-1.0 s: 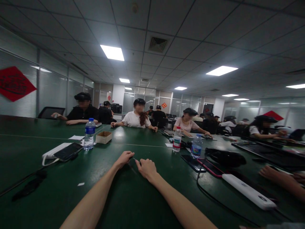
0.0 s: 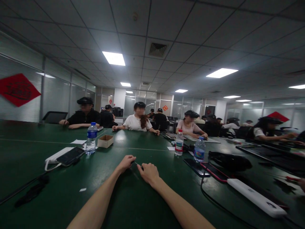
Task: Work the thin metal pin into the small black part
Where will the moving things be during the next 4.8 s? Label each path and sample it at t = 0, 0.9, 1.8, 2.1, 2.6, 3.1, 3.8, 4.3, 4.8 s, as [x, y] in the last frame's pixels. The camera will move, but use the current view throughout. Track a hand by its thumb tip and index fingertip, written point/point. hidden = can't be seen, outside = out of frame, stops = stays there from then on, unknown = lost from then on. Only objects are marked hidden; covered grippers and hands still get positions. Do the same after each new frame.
thin metal pin: [136, 163] [136, 163] [135, 165] [131, 168] [136, 162] stops
right hand: [138, 164]/[143, 169] [138, 164]/[143, 169] [136, 166]/[142, 171] [133, 169]/[139, 172] [138, 163]/[142, 168] stops

